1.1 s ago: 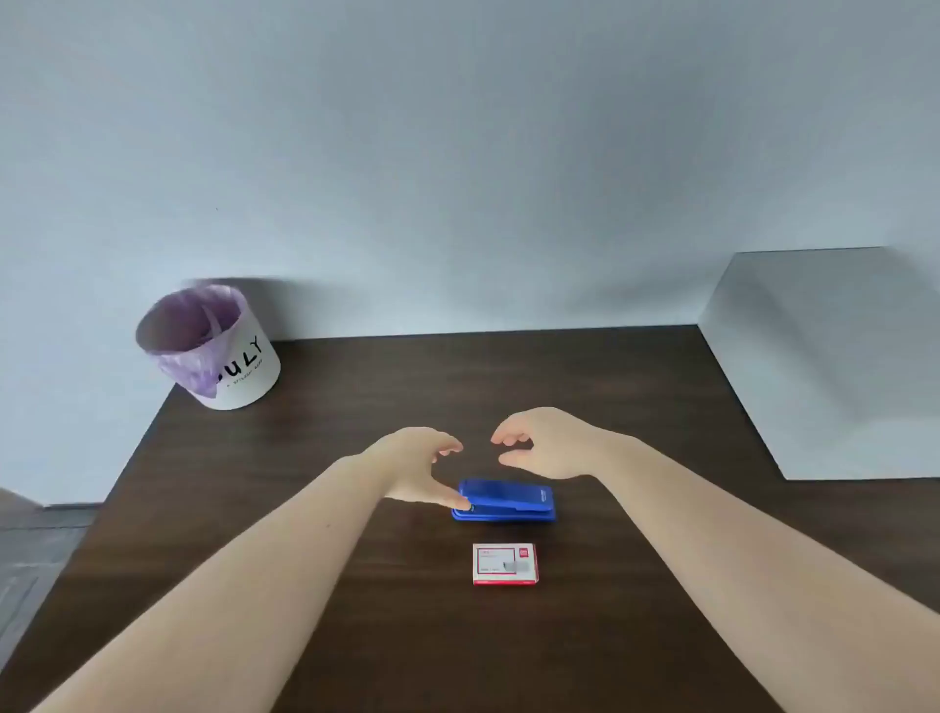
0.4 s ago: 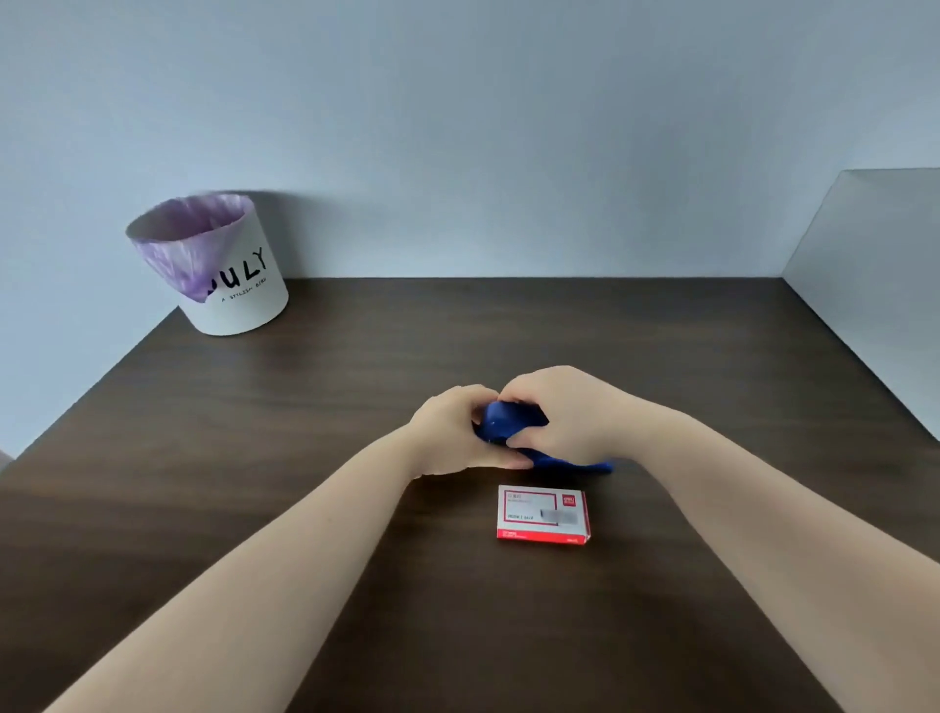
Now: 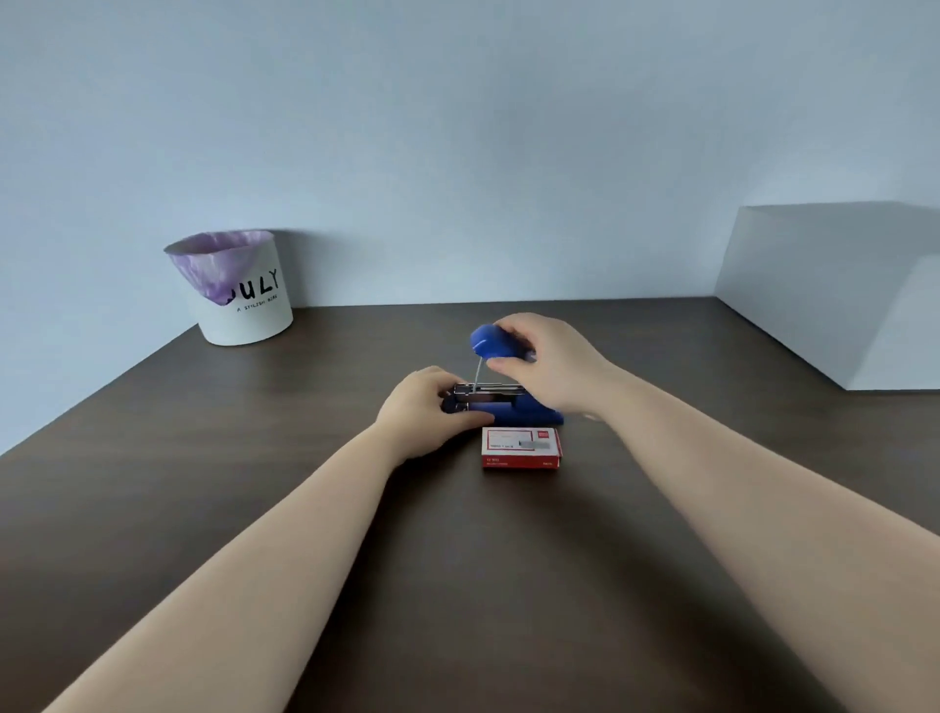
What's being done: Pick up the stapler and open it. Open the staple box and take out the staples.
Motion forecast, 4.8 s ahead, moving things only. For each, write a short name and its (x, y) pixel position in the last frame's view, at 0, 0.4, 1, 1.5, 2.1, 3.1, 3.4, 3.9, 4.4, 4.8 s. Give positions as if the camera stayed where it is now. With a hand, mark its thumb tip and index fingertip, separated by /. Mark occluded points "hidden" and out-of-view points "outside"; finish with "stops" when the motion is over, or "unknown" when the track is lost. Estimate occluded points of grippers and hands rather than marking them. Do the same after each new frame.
blue stapler: (507, 400) (524, 402) (531, 406) (520, 404) stops
red and white staple box: (521, 447) (521, 447) (521, 447) (521, 447) (521, 446) (500, 442) (502, 439) (502, 438) (501, 440) (506, 445)
silver strip of staples: hidden hidden hidden hidden hidden hidden hidden hidden (570, 424) (545, 430)
left hand: (494, 416)/(475, 406) (490, 418)/(474, 408) (483, 416)/(467, 402) (521, 429)/(504, 399) (528, 468)/(508, 431) (503, 463)/(481, 430) (503, 461)/(482, 426) (502, 462)/(480, 429) (503, 463)/(481, 429) (509, 465)/(492, 432)
right hand: (490, 358)/(484, 340) (543, 330)/(554, 290) (604, 414)/(598, 391) (559, 405)/(560, 390) (546, 469)/(540, 434) (546, 445)/(558, 441) (556, 441)/(561, 448) (589, 420)/(602, 406) (581, 445)/(561, 421) (550, 454)/(536, 425)

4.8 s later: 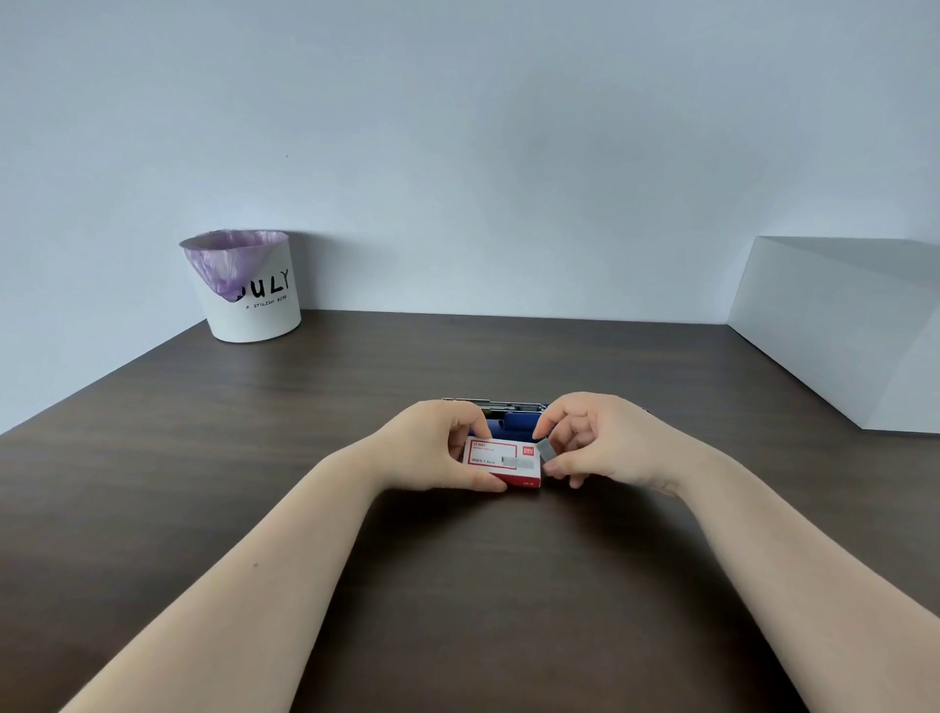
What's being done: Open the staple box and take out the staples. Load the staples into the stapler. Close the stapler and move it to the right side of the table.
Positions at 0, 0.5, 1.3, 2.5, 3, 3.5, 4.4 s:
blue stapler: (514, 419) (514, 419) (514, 419) (503, 422) (483, 425) (516, 421) (504, 417)
silver strip of staples: (545, 448) (568, 385) (487, 402) (499, 406) (466, 402) hidden hidden
left hand: (506, 482)/(490, 447) (506, 489)/(494, 444) (451, 388)/(437, 402) (462, 436)/(458, 389) stops
right hand: (549, 474)/(536, 443) (574, 387)/(560, 371) (528, 401)/(520, 399) (548, 401)/(541, 424) (495, 397)/(490, 421) (554, 428)/(561, 393) (505, 376)/(518, 322)

